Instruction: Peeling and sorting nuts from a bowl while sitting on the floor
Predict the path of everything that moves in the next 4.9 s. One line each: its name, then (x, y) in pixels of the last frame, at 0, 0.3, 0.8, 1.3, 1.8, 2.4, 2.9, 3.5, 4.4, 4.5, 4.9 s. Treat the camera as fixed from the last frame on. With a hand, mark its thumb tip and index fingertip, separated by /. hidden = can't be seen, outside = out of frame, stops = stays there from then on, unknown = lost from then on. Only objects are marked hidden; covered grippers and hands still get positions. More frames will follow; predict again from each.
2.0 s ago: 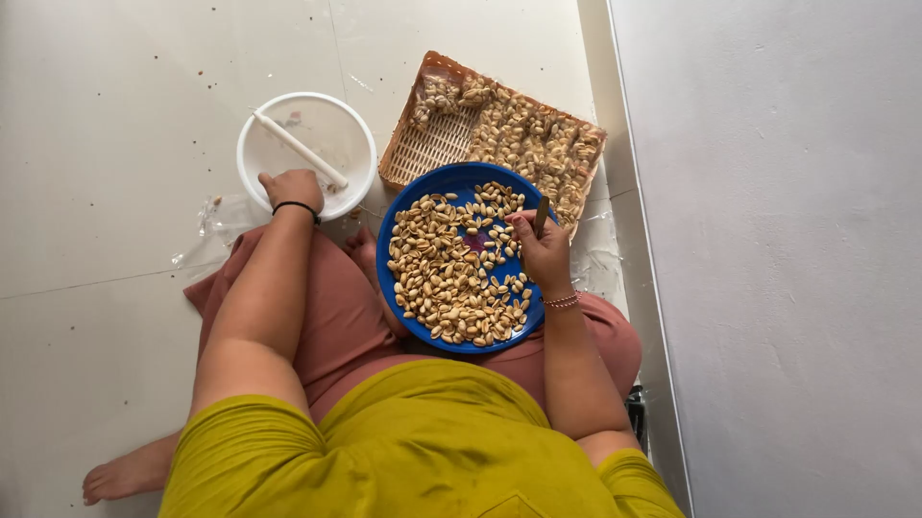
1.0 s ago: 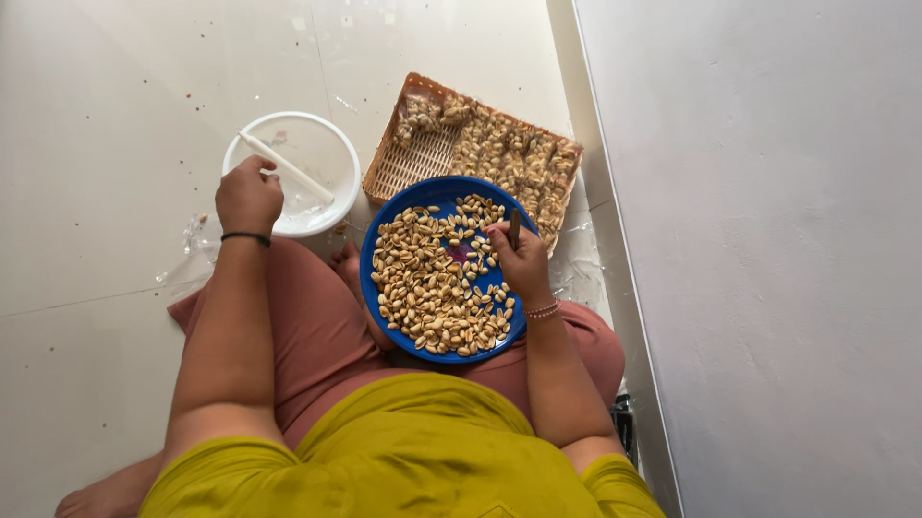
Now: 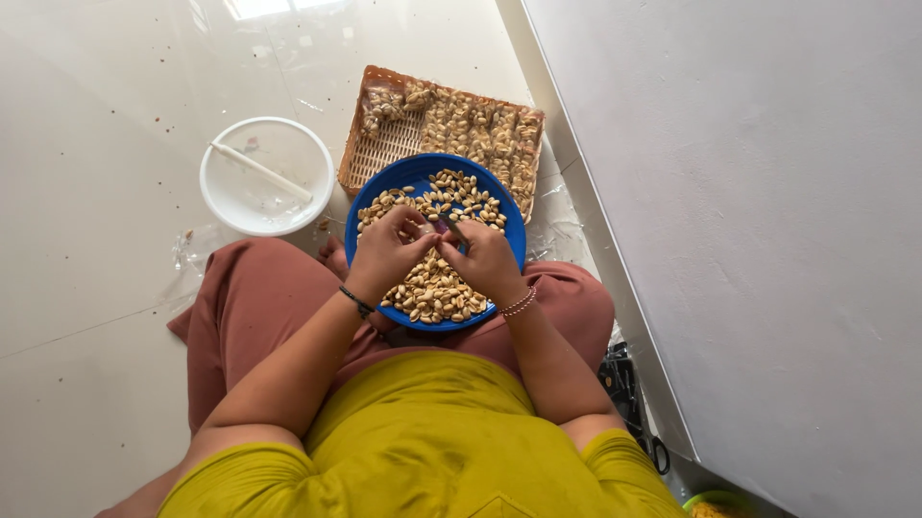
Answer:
metal spoon: (455, 230) (451, 232) (458, 232) (471, 215) (469, 211) (465, 206) (442, 220) (493, 200) (452, 208) (456, 218) (485, 218)
small clear plastic bag: (435, 230) (432, 227) (434, 226) (439, 228) (431, 222) (436, 212) (429, 222) (396, 226) (380, 216) (381, 217) (399, 220)
left hand: (436, 237)/(424, 223) (430, 232)/(422, 235) (427, 234)/(427, 236) (433, 227)/(433, 229) (432, 223)/(421, 217) (440, 234)/(451, 170) (438, 219)/(430, 207) (424, 227)/(403, 223) (403, 217)/(388, 209) (403, 216)/(389, 210) (412, 221)/(396, 216)
right hand: (444, 243)/(442, 243) (431, 238)/(430, 238) (434, 238)/(432, 236) (449, 225)/(445, 224) (441, 227)/(435, 226) (451, 206)/(446, 218) (429, 223)/(429, 226) (488, 173)/(457, 186) (449, 188)/(440, 206) (451, 204)/(446, 220) (498, 200)/(486, 211)

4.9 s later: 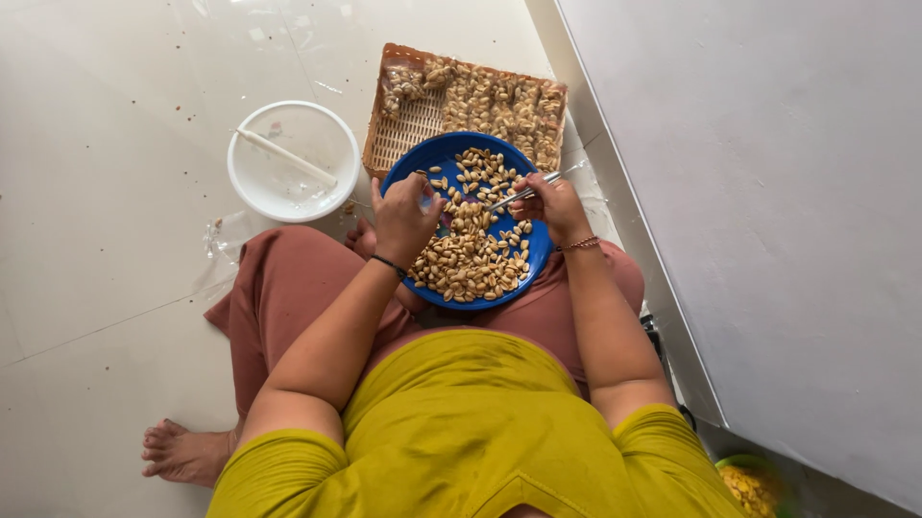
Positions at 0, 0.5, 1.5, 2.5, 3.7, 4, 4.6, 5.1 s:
metal spoon: (514, 196) (538, 172) (514, 183) (522, 189) (520, 230) (522, 231) (536, 227) (549, 223)
small clear plastic bag: (429, 200) (457, 196) (460, 198) (463, 204) (435, 224) (438, 222) (458, 205) (461, 205)
left hand: (442, 201)/(427, 197) (461, 198)/(452, 195) (474, 201)/(461, 189) (480, 212)/(464, 193) (421, 231)/(424, 218) (434, 226)/(429, 219) (473, 213)/(464, 193) (468, 210)/(454, 207)
right hand: (528, 176)/(515, 188) (559, 151)/(542, 160) (517, 168)/(512, 177) (549, 174)/(526, 186) (435, 244)/(443, 225) (442, 223)/(442, 220) (462, 199)/(468, 203) (470, 208)/(471, 200)

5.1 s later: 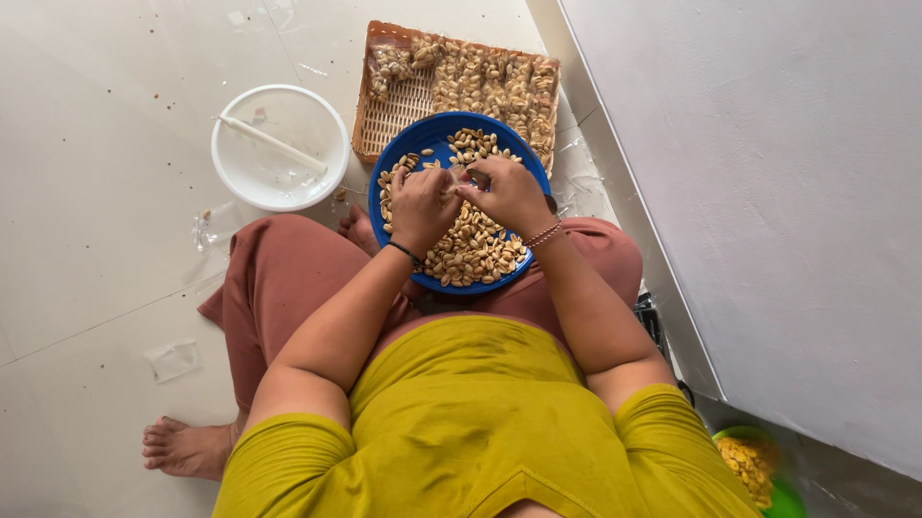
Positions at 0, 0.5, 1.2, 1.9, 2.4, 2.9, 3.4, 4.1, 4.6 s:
metal spoon: (545, 201) (517, 184) (546, 192) (513, 165) (481, 207) (508, 185) (501, 177) (473, 186) (511, 175)
small clear plastic bag: (454, 186) (454, 197) (446, 190) (438, 188) (436, 185) (433, 186) (440, 188) (445, 191) (449, 194)
left hand: (461, 191)/(446, 188) (470, 212)/(466, 194) (462, 197)/(454, 183) (458, 191)/(445, 182) (451, 188)/(440, 179) (444, 184)/(433, 177) (438, 191)/(436, 183) (456, 195)/(442, 181) (468, 202)/(449, 180)
right hand: (463, 189)/(464, 180) (458, 205)/(456, 202) (473, 206)/(453, 184) (545, 137)/(518, 155) (490, 180)/(476, 202) (554, 155)/(530, 173) (527, 151)/(503, 166) (478, 171)/(472, 187) (541, 158)/(518, 173)

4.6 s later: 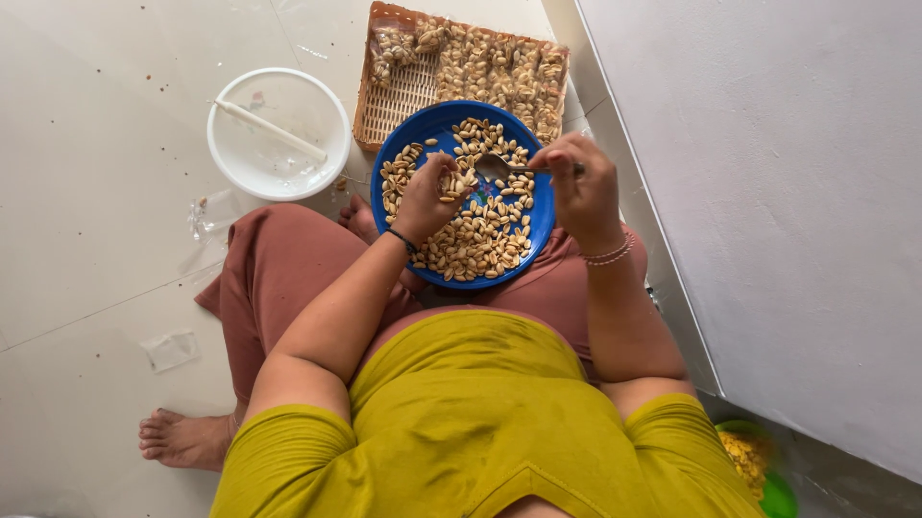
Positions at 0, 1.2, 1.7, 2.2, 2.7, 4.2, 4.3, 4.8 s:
metal spoon: (521, 168) (550, 200) (553, 198) (570, 191) (555, 191) (546, 205) (543, 203) (557, 207)
small clear plastic bag: (454, 184) (459, 202) (461, 202) (473, 200) (461, 210) stops
left hand: (473, 193)/(455, 170) (454, 180)/(476, 159) (445, 175)/(472, 164) (474, 196)/(477, 186) (457, 190)/(472, 186) (458, 211)/(461, 205) (461, 214)/(466, 207) (467, 234)/(488, 189)
right hand: (554, 152)/(528, 166) (464, 197)/(465, 192) (470, 200)/(469, 196) (482, 189)/(488, 190) (468, 196)/(473, 201) (469, 225)/(471, 227) (468, 236)/(467, 234) (482, 216)/(474, 218)

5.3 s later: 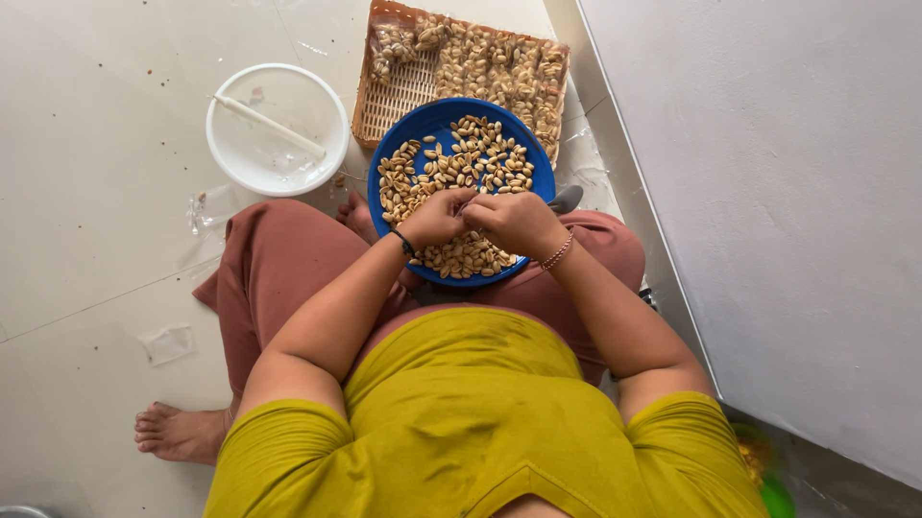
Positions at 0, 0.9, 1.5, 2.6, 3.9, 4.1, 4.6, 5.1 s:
metal spoon: (558, 203) (521, 172) (471, 189) (489, 169) (472, 177) (460, 186) (505, 161) (490, 198)
small clear plastic bag: (464, 207) (430, 177) (421, 171) (442, 180) (451, 178) (448, 180) (437, 177) (427, 170)
left hand: (480, 218)/(480, 212) (457, 182)/(444, 176) (445, 169)/(427, 163) (447, 186)/(439, 171) (460, 186)/(447, 170) (463, 188)/(450, 173) (459, 179)/(443, 171) (451, 166)/(430, 165)
right hand: (478, 219)/(472, 218) (546, 146)/(521, 145) (488, 158)/(467, 183) (500, 138)/(487, 164) (474, 170)/(477, 181) (459, 183)/(462, 185) (520, 146)/(513, 159) (495, 174)/(489, 192)

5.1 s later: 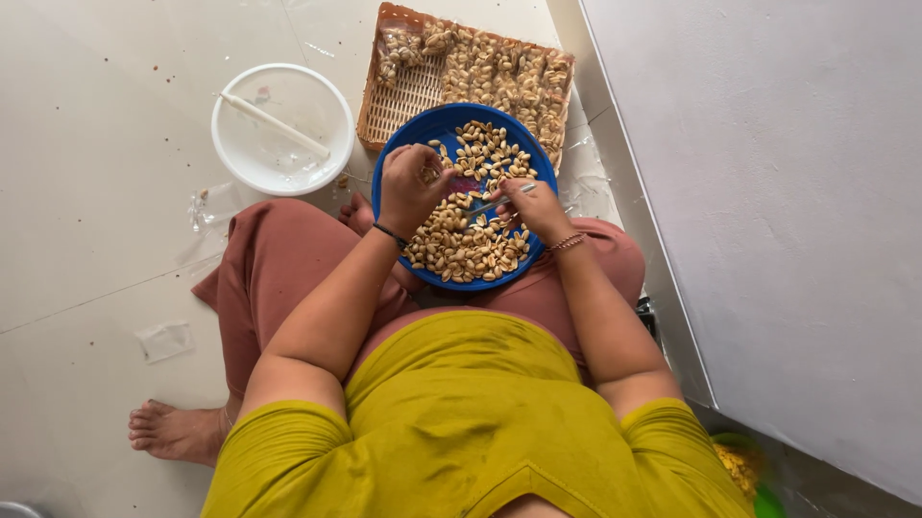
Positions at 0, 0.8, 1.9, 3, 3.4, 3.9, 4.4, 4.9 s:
metal spoon: (494, 203) (505, 170) hidden hidden hidden hidden hidden hidden
small clear plastic bag: (432, 173) (448, 181) (457, 180) (471, 165) (468, 176) (467, 182) stops
left hand: (457, 170)/(436, 168) (455, 184)/(446, 171) (472, 199)/(479, 167) (479, 175)/(476, 161) (478, 176)/(475, 169) (465, 172)/(469, 169) (469, 166)/(472, 171) (466, 169)/(465, 166)
right hand: (499, 179)/(493, 197) (516, 148)/(509, 163) (470, 176)/(462, 176) (479, 170)/(477, 162) (478, 173)/(473, 173) (478, 172)/(475, 168) (477, 170)/(475, 172) (469, 175)/(469, 167)

